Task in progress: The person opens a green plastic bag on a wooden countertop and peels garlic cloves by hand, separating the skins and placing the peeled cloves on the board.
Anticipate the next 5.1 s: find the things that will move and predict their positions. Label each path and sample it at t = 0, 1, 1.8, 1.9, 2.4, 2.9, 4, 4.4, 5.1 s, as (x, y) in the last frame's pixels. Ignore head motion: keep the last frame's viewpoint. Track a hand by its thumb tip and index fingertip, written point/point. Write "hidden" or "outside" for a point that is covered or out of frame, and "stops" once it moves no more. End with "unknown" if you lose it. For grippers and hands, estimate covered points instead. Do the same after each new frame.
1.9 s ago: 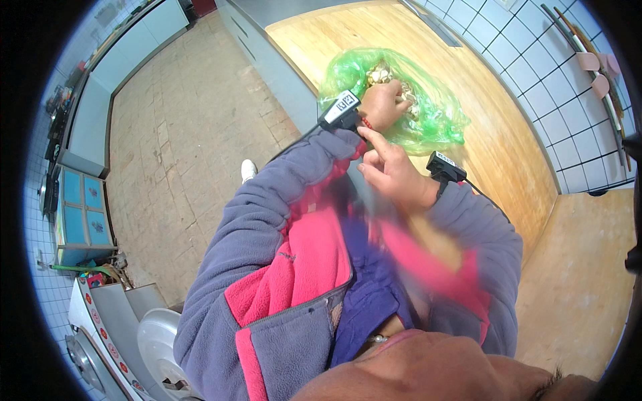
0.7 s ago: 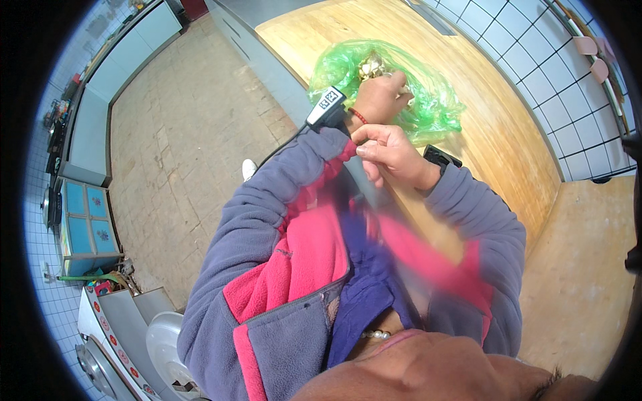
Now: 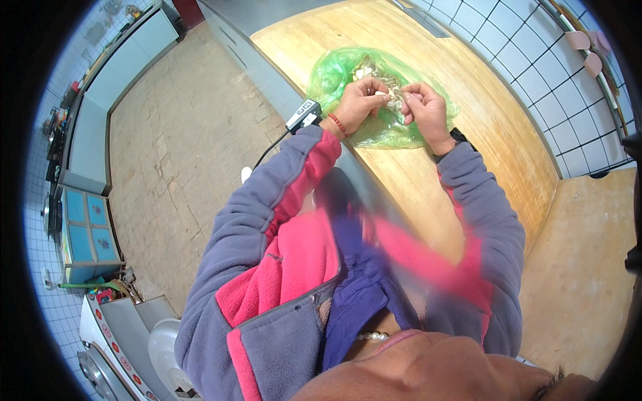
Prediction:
garlic clove: (382, 94) (395, 74) (384, 44) (384, 44) (382, 44) (369, 39) (381, 82) (376, 86) (382, 97)
left hand: (389, 97)/(387, 94) (402, 71)/(395, 69) (379, 42)/(380, 45) (386, 44)/(384, 46) (395, 48)/(384, 43) (370, 39)/(368, 41) (382, 82)/(384, 73) (384, 94)/(387, 82) (384, 100)/(386, 91)
right hand: (403, 95)/(398, 92) (354, 153)/(353, 145) (355, 125)/(353, 126) (356, 125)/(354, 130) (365, 128)/(366, 133) (392, 113)/(392, 120) (388, 102)/(385, 104) (388, 97)/(388, 94) (392, 101)/(397, 97)

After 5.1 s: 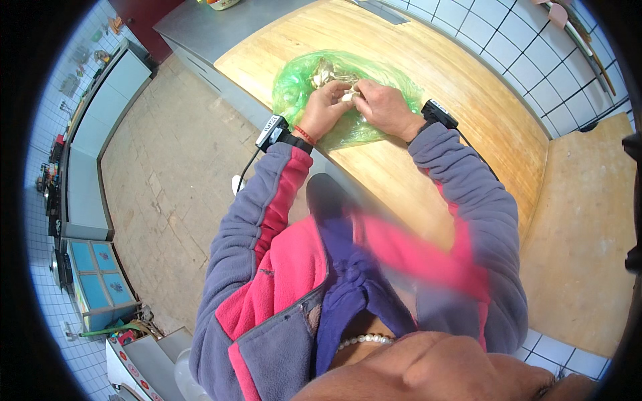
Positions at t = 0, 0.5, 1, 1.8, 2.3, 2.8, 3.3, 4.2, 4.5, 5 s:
left hand: (350, 100)/(351, 90) (352, 98)/(350, 94) (356, 141)/(366, 128) (350, 89)/(352, 87) (343, 99)/(345, 91) (345, 102)/(347, 94) (369, 132)/(382, 118) (364, 117)/(365, 108) (353, 94)/(354, 89) (345, 94)/(347, 88)
right hand: (358, 99)/(362, 94) (360, 96)/(361, 96) (321, 153)/(318, 131) (360, 82)/(357, 82) (351, 99)/(351, 103) (350, 103)/(351, 101) (319, 108)/(312, 100) (322, 107)/(313, 92) (363, 85)/(363, 84) (355, 95)/(359, 98)

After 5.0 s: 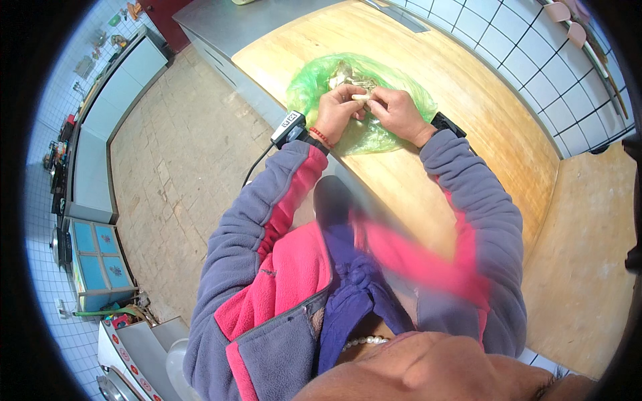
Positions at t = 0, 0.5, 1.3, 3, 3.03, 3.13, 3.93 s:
garlic clove: (361, 97) (362, 97) (372, 114) (362, 99) stops
left hand: (362, 99)/(364, 93) (362, 102)/(363, 96) (365, 113)/(371, 103) (360, 99)/(364, 94) stops

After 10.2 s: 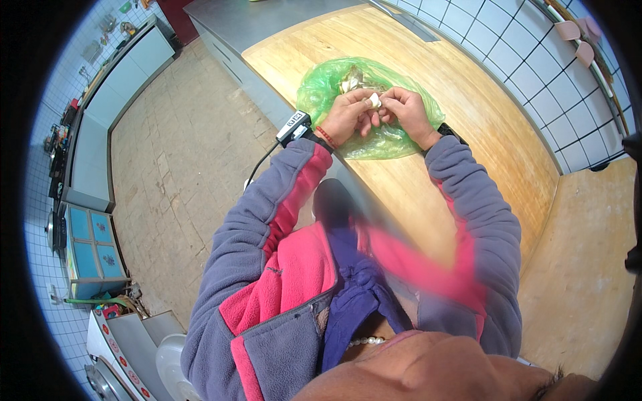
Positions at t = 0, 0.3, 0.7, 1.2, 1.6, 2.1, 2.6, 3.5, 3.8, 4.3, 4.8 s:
left hand: (372, 100)/(383, 99) (369, 100)/(380, 98) (366, 98)/(379, 98) (367, 98)/(371, 97) (373, 103)/(376, 101) (373, 103)/(377, 101) (374, 104)/(380, 97) (377, 111)/(382, 94) stops

